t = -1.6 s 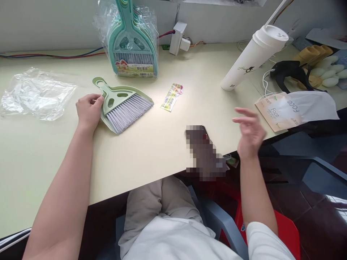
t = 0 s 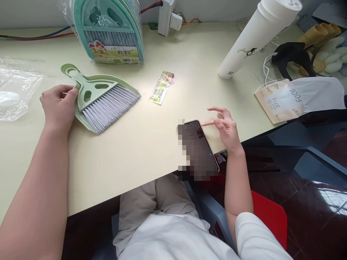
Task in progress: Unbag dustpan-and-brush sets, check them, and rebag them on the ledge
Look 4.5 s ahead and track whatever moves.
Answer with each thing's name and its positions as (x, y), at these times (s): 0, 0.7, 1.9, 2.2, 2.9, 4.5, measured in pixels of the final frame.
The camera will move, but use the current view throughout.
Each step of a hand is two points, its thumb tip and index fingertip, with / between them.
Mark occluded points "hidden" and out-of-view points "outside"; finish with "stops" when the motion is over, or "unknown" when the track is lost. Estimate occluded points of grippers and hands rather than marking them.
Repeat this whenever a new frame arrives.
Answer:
left hand: (76, 93)/(77, 88) (62, 91)/(67, 82) (68, 93)/(66, 81) stops
right hand: (214, 120)/(201, 125) (214, 120)/(202, 125) (209, 130)/(199, 135) (211, 135)/(201, 144) (204, 135)/(196, 139) (206, 133)/(198, 140)

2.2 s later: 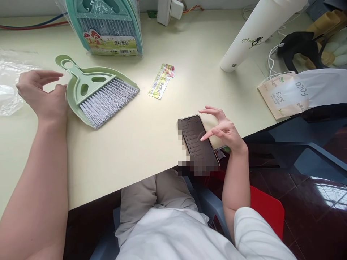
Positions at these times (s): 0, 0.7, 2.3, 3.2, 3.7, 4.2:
right hand: (211, 130)/(202, 139) (204, 130)/(196, 135) (207, 128)/(199, 136) (206, 136)/(200, 146) stops

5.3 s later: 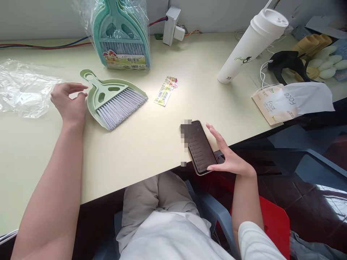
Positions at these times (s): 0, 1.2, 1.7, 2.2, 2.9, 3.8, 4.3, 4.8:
light green dustpan: (113, 100) (113, 100) (113, 100) (113, 100) (107, 100) (106, 98) (107, 98) (109, 99)
light green hand brush with grey bristles: (114, 100) (114, 100) (114, 100) (114, 100) (108, 101) stops
black smartphone: (199, 147) (199, 147) (199, 147) (199, 147) (217, 113) (206, 130) (201, 136) (201, 136)
right hand: (205, 166)/(209, 127) (197, 149)/(210, 123) (194, 127)/(203, 105) (196, 129)/(208, 106) (203, 111)/(212, 85) (200, 142)/(221, 120) (224, 132)/(212, 121) (224, 125)/(205, 126)

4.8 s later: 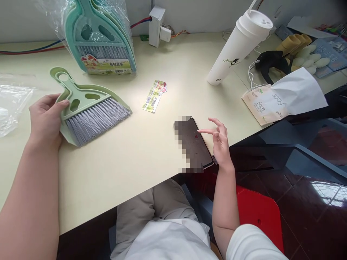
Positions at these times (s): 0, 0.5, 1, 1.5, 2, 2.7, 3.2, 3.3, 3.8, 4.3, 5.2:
right hand: (217, 132)/(198, 132) (213, 132)/(198, 130) (209, 131)/(198, 131) (209, 143)/(188, 142) (210, 143)/(187, 139) (203, 152)/(199, 133) (198, 163)/(195, 133) (199, 161)/(196, 133) (197, 170)/(199, 128) (196, 159)/(201, 124) (200, 145)/(202, 121)

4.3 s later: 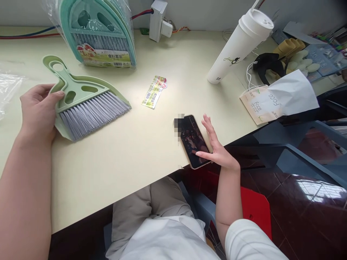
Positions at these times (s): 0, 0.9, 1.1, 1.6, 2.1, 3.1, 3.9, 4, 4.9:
light green hand brush with grey bristles: (86, 103) (86, 103) (86, 102) (86, 102) (87, 102) (91, 102) (93, 104) (94, 104) (86, 99)
right hand: (196, 156)/(201, 121) (200, 142)/(202, 118) (201, 142)/(205, 117) (200, 143)/(203, 118) (203, 153)/(206, 120) (206, 136)/(191, 127) (201, 136)/(194, 122) (199, 134)/(202, 115) (151, 91)/(156, 82)

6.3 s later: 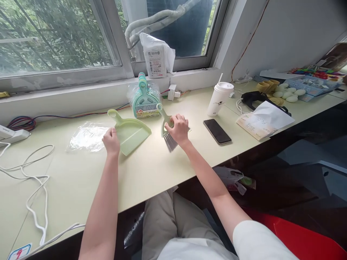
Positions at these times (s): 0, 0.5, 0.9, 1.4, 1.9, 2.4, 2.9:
light green dustpan: (130, 134) (135, 142) (167, 144) (164, 143) (157, 142) (157, 136) (146, 132)
light green hand brush with grey bristles: (169, 129) (178, 136) (169, 142) (166, 141) (159, 140) (156, 135) (146, 132)
colourful paper label: hidden (169, 129) (169, 129) (169, 129) (169, 129) (175, 131) (179, 132)
left hand: (114, 129)/(119, 132) (120, 135)/(122, 136) (148, 141)/(152, 141) (149, 140)/(154, 139) (143, 135)/(146, 132) (153, 142)/(155, 135) (140, 138)/(142, 131)
right hand: (167, 124)/(169, 125) (173, 130)/(175, 129) (163, 134)/(165, 134) (156, 138)/(159, 139) (153, 138)/(154, 136) (167, 121)/(166, 120) (177, 122)/(177, 124)

